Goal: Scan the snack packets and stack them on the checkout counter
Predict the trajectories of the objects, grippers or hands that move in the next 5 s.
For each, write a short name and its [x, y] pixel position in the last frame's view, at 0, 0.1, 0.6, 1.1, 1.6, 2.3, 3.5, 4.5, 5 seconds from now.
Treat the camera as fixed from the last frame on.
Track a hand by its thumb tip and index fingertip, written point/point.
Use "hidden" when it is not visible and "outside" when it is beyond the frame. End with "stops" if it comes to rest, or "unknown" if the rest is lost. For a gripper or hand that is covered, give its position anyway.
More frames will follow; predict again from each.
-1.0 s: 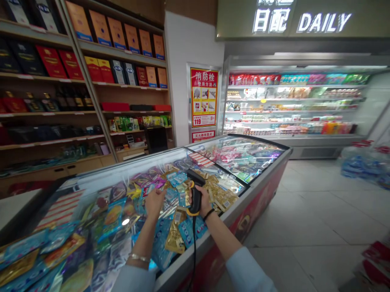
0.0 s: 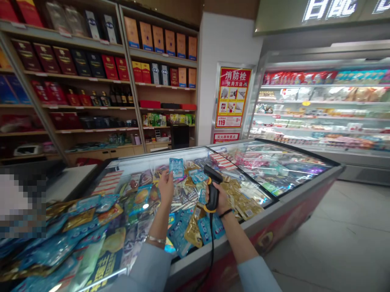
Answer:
black and yellow barcode scanner: [213, 187] [209, 183] [203, 182] [201, 187] [203, 187] [184, 194] [85, 228] [91, 225] [92, 224]
blue snack packet: [177, 169] [172, 165] [157, 164] [157, 164] [158, 163] [122, 170] outside hidden hidden
left hand: [173, 170]/[171, 169] [168, 170]/[167, 168] [154, 171]/[151, 167] [154, 171]/[151, 167] [154, 171]/[151, 167] [111, 178]/[116, 173] outside [27, 249]/[2, 241] unknown
right hand: [213, 182]/[208, 182] [208, 179]/[203, 179] [201, 178]/[198, 179] [197, 182]/[194, 183] [199, 181]/[196, 183] [182, 189]/[178, 190] [81, 223]/[80, 229] [88, 216]/[83, 228] [92, 216]/[84, 228]

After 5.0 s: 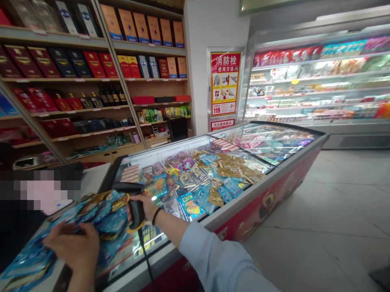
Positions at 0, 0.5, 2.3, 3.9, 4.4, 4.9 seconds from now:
black and yellow barcode scanner: [135, 204] [175, 173] [225, 165] stops
blue snack packet: hidden hidden [208, 161] hidden [202, 161] [190, 166]
right hand: [132, 198]/[130, 207] [173, 166]/[169, 170] [224, 159]/[220, 162] stops

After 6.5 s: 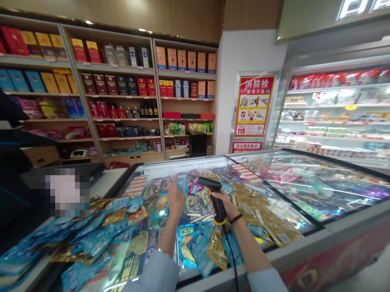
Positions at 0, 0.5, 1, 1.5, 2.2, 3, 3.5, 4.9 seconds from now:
black and yellow barcode scanner: [216, 200] [218, 200] [218, 200] [223, 200] [141, 223] [107, 235] [125, 223] [246, 211]
blue snack packet: [182, 183] [175, 181] [175, 181] [174, 184] [52, 219] [28, 239] hidden hidden
left hand: [181, 188]/[177, 174] [175, 187]/[171, 172] [176, 187]/[172, 172] [174, 187]/[168, 174] [46, 224]/[49, 206] [36, 235]/[40, 231] [51, 221]/[29, 219] [215, 240]/[212, 228]
right hand: [212, 193]/[212, 195] [213, 194]/[212, 196] [214, 194]/[211, 196] [221, 191]/[216, 192] [139, 211]/[136, 217] [103, 228]/[100, 236] [122, 212]/[117, 223] [246, 205]/[239, 203]

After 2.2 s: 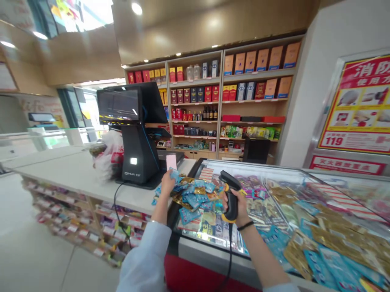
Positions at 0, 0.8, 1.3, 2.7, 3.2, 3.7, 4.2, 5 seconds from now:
black and yellow barcode scanner: [231, 195] [203, 196] [215, 192] [349, 235] [348, 235] [347, 235] [344, 233] [338, 239]
blue snack packet: [175, 175] [166, 181] hidden hidden hidden hidden hidden hidden
gold snack packet: [299, 254] [299, 254] [299, 254] [299, 254] [299, 254] [302, 230] [288, 197] [271, 189]
left hand: [173, 177]/[173, 168] [169, 181]/[169, 180] [176, 176]/[169, 171] [291, 244]/[286, 233] [293, 235]/[286, 228] [298, 235]/[290, 225] [279, 196]/[271, 192] [270, 191]/[263, 186]
right hand: [230, 187]/[227, 190] [201, 190]/[198, 194] [214, 184]/[210, 190] [350, 227]/[335, 222] [349, 227]/[334, 222] [350, 227]/[334, 223] [344, 226]/[330, 222] [333, 227]/[322, 227]

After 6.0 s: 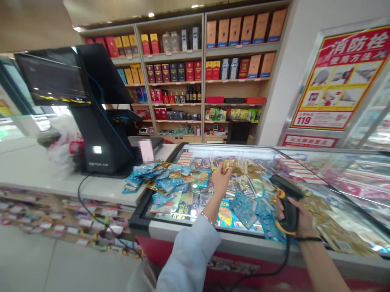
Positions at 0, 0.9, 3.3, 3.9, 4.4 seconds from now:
black and yellow barcode scanner: [289, 206] [176, 180] [225, 178] [290, 197] [297, 200]
gold snack packet: [199, 167] [126, 165] [140, 171] stops
right hand: [286, 197]/[278, 195] [175, 175]/[171, 177] [227, 171]/[222, 173] [292, 191]/[283, 188] [301, 195]/[290, 191]

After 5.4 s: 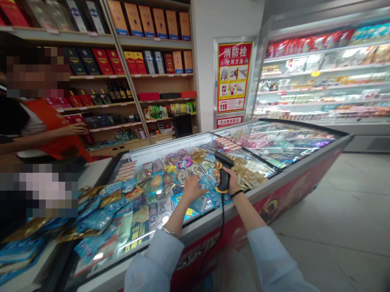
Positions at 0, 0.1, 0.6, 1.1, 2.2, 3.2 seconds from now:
black and yellow barcode scanner: [224, 172] [223, 171] [224, 172] [222, 175] [224, 175] [116, 204]
blue snack packet: [202, 195] [200, 185] [193, 157] [188, 152] [186, 157] [18, 230]
left hand: [206, 190]/[200, 180] [204, 183]/[197, 176] [191, 163]/[189, 164] [186, 161]/[185, 163] [185, 162]/[183, 165] [20, 230]/[21, 231]
right hand: [223, 168]/[219, 167] [224, 167]/[219, 167] [223, 167]/[218, 168] [220, 169]/[216, 170] [221, 170]/[216, 170] [112, 198]/[112, 205]

